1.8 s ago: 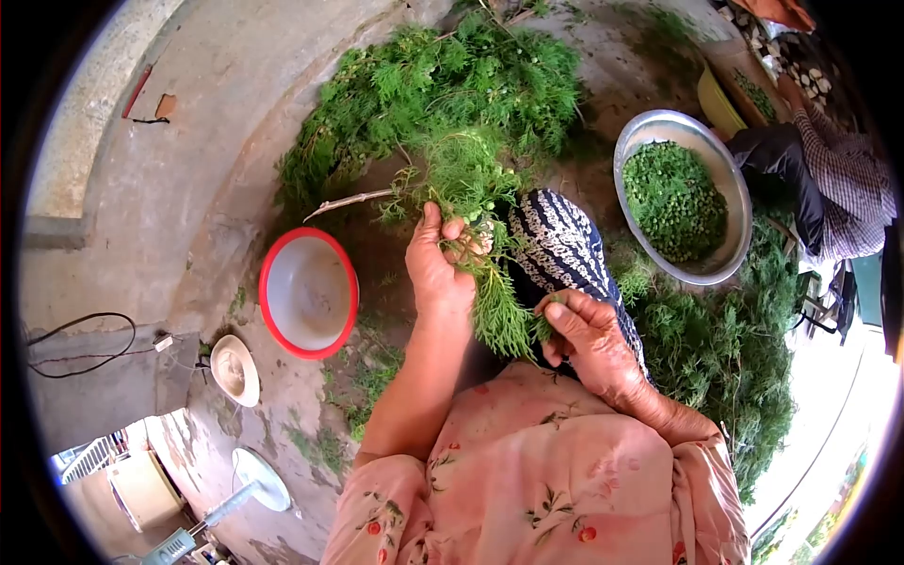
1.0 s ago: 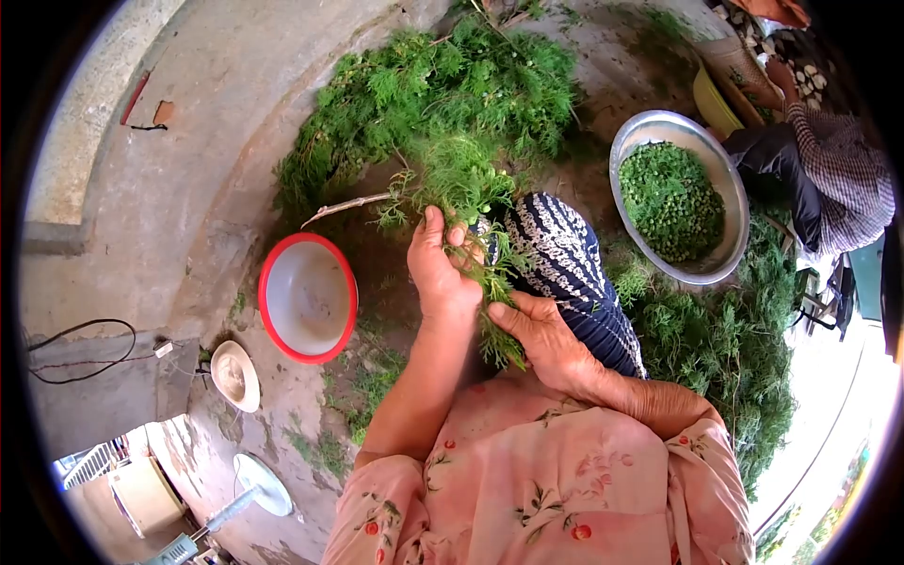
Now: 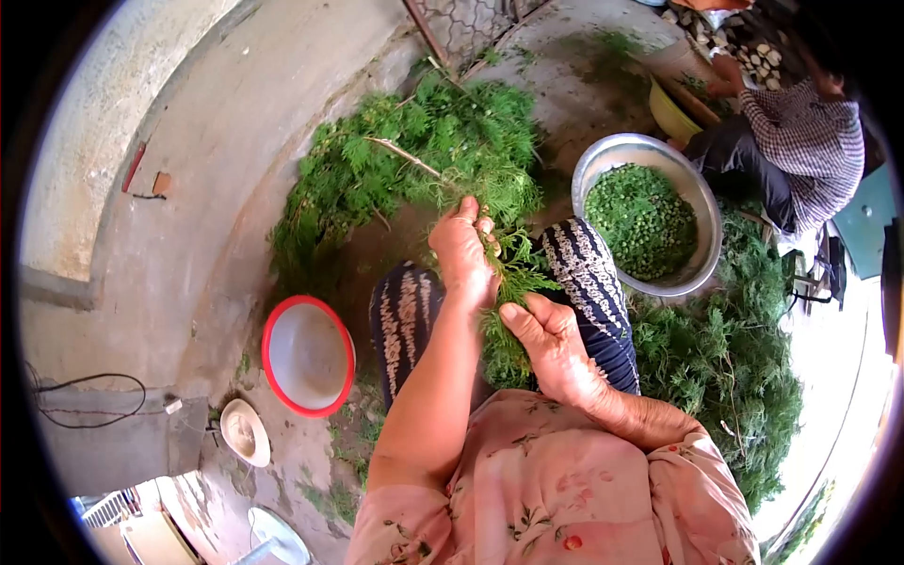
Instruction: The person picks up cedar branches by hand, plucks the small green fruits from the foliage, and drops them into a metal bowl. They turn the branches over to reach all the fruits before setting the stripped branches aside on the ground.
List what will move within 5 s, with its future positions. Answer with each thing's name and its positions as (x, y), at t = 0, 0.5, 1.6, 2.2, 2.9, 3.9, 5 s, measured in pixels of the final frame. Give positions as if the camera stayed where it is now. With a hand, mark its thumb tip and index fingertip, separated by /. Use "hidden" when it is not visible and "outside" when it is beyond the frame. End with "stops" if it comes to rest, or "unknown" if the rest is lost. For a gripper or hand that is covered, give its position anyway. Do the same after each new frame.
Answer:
cedar branch with green fruits: (494, 219) (522, 188) (475, 127) (475, 118) (450, 113) (401, 97) (386, 95)
left hand: (468, 194)/(475, 205) (478, 168)/(487, 176) (447, 128)/(454, 137) (453, 120)/(467, 145) (433, 128)/(456, 134) (405, 114)/(412, 119) (391, 111)/(398, 119)
right hand: (505, 311)/(522, 333) (574, 389)/(573, 391) (532, 111)/(536, 99) (478, 115)/(474, 99) (447, 168)/(431, 155) (527, 80)/(522, 81) (487, 99)/(477, 99)

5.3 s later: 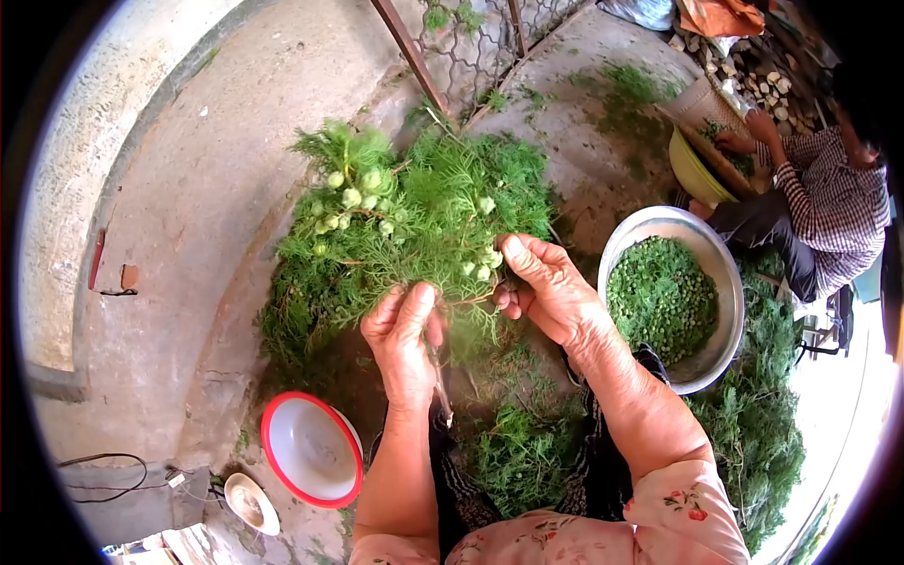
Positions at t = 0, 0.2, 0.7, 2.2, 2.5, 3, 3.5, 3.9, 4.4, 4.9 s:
cedar branch with green fruits: (410, 240) (411, 239) (413, 229) (445, 227) (448, 242) (454, 257) (401, 268) (426, 264) (464, 255) (455, 256)
left hand: (424, 285)/(433, 294) (426, 283)/(433, 292) (442, 284)/(439, 292) (485, 290)/(489, 285) (451, 269)/(450, 286) (455, 290)/(452, 290) (396, 279)/(399, 290) (426, 282)/(424, 277) (470, 282)/(466, 284) (455, 286)/(447, 294)
right hand: (509, 238)/(495, 254) (495, 268)/(496, 283) (474, 304)/(468, 307) (540, 215)/(520, 236) (514, 235)/(511, 242) (552, 218)/(552, 256) (692, 229)/(691, 230) (702, 220)/(697, 215) (543, 246)/(532, 247) (540, 247)/(545, 240)

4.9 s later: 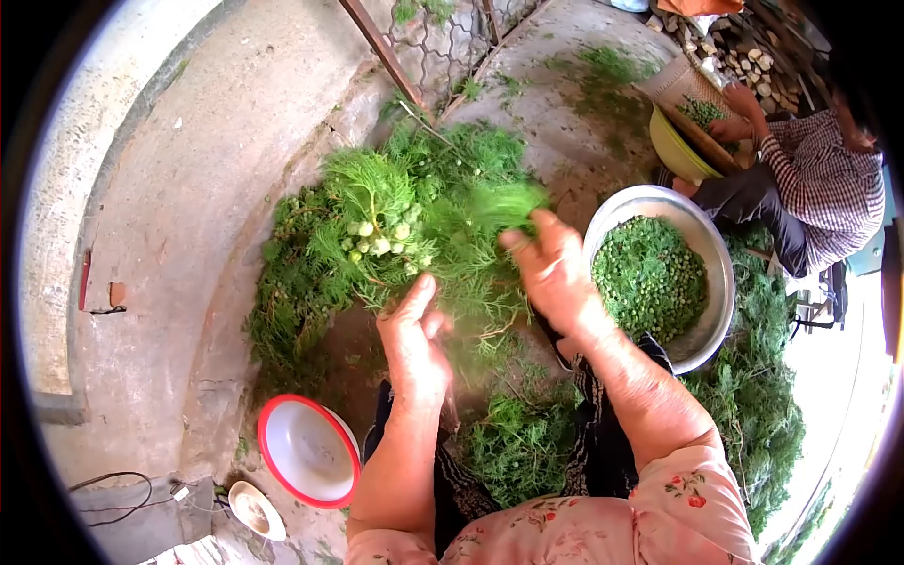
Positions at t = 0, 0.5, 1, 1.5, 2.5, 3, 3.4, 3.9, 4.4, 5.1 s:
cedar branch with green fruits: (424, 247) (419, 232) (466, 229) (487, 245) (616, 241) (592, 252) (538, 242) (523, 236) (521, 230) (517, 227)
left hand: (426, 277)/(419, 286) (429, 292)/(420, 279) (468, 296)/(445, 287) (497, 304)/(483, 293) (620, 280)/(609, 280) (592, 296)/(591, 295) (523, 287)/(538, 298) (472, 285)/(511, 272) (505, 267)/(522, 271) (492, 288)/(501, 270)
right hand: (510, 232)/(515, 224) (503, 229)/(483, 233) (530, 226)/(518, 227) (503, 228)/(511, 239) (625, 218)/(615, 215) (622, 218)/(620, 227) (687, 216)/(677, 226) (717, 220)/(712, 208) (552, 257)/(572, 239) (630, 204)/(622, 213)

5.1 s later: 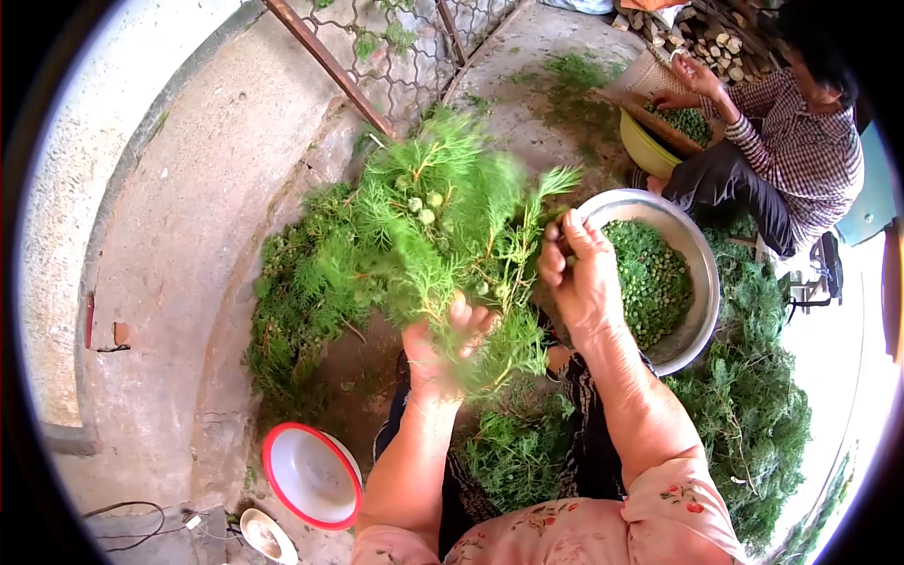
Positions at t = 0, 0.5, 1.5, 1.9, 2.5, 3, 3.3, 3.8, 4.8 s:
cedar branch with green fruits: (455, 254) (446, 255) (435, 261) (431, 270) (440, 252) (454, 253) (443, 251) (453, 253) (445, 245)
left hand: (435, 313)/(445, 296) (457, 298)/(467, 306) (395, 310)/(426, 310) (407, 312)/(423, 321) (439, 288)/(454, 291) (432, 299)/(459, 295) (439, 289)/(452, 283) (450, 286)/(468, 284) (454, 287)/(466, 295)
right hand: (565, 218)/(558, 227) (485, 288)/(491, 280) (650, 227)/(650, 217) (652, 206)/(646, 193) (485, 300)/(486, 272) (470, 294)/(474, 279) (489, 264)/(476, 261) (495, 251)/(490, 259) (478, 283)/(481, 281)

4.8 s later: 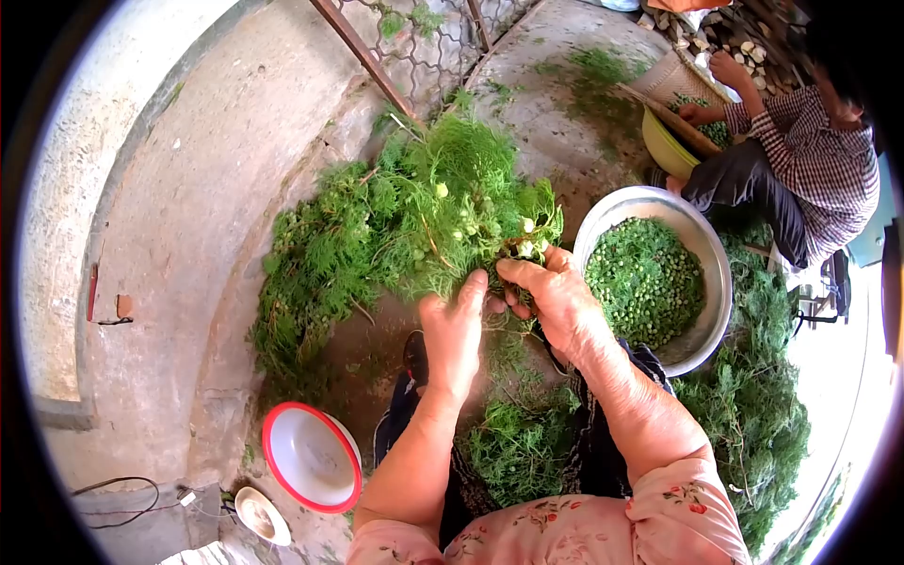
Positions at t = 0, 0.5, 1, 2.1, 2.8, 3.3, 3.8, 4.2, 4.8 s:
cedar branch with green fruits: (473, 226) (485, 236) (483, 239) (454, 239) (454, 364) outside outside (383, 550) (409, 497)
left hand: (481, 270)/(492, 279) (462, 267)/(478, 278) (471, 270)/(471, 273) (424, 256)/(431, 260) (423, 414)/(438, 388) outside outside outside/(410, 555) (415, 547)/(410, 521)
right hand: (504, 268)/(507, 266) (499, 287)/(492, 286) (506, 277)/(500, 273) (701, 256)/(707, 242) (656, 447)/(660, 385) outside outside (494, 558)/(494, 557) (602, 513)/(598, 504)

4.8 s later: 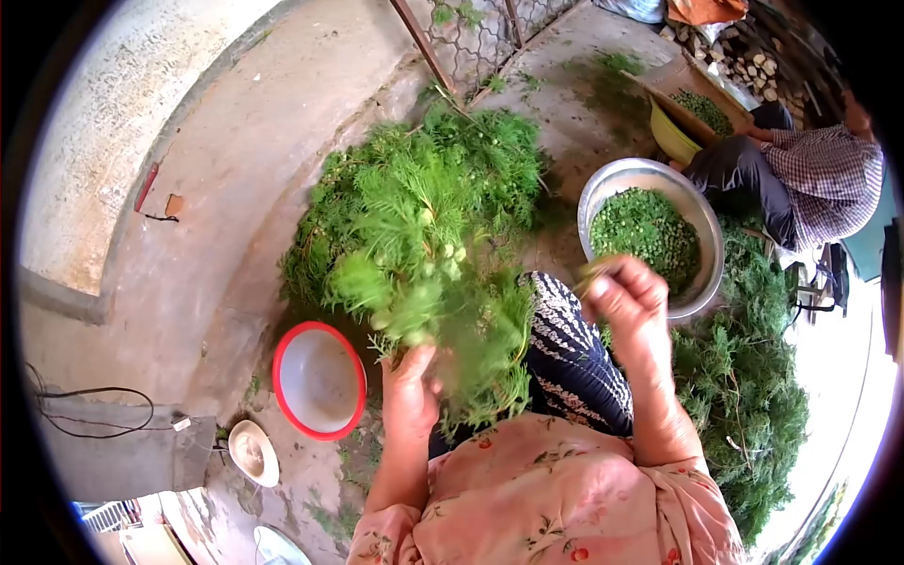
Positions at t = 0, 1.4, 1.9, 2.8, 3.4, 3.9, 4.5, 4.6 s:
cedar branch with green fruits: (431, 282) (438, 288) (455, 285) (456, 293) (447, 305) (428, 298) (345, 305) (350, 301)
left hand: (426, 335)/(424, 325) (446, 333)/(450, 332) (469, 348)/(465, 343) (462, 348)/(462, 338) (444, 345)/(445, 341) (434, 347)/(428, 348) (327, 354)/(348, 353) (334, 340)/(351, 342)
right hand: (592, 284)/(588, 278) (573, 296)/(571, 283) (506, 312)/(505, 288) (485, 339)/(487, 320) (540, 285)/(533, 273) (593, 239)/(583, 245) (673, 220)/(668, 211) (646, 220)/(637, 211)

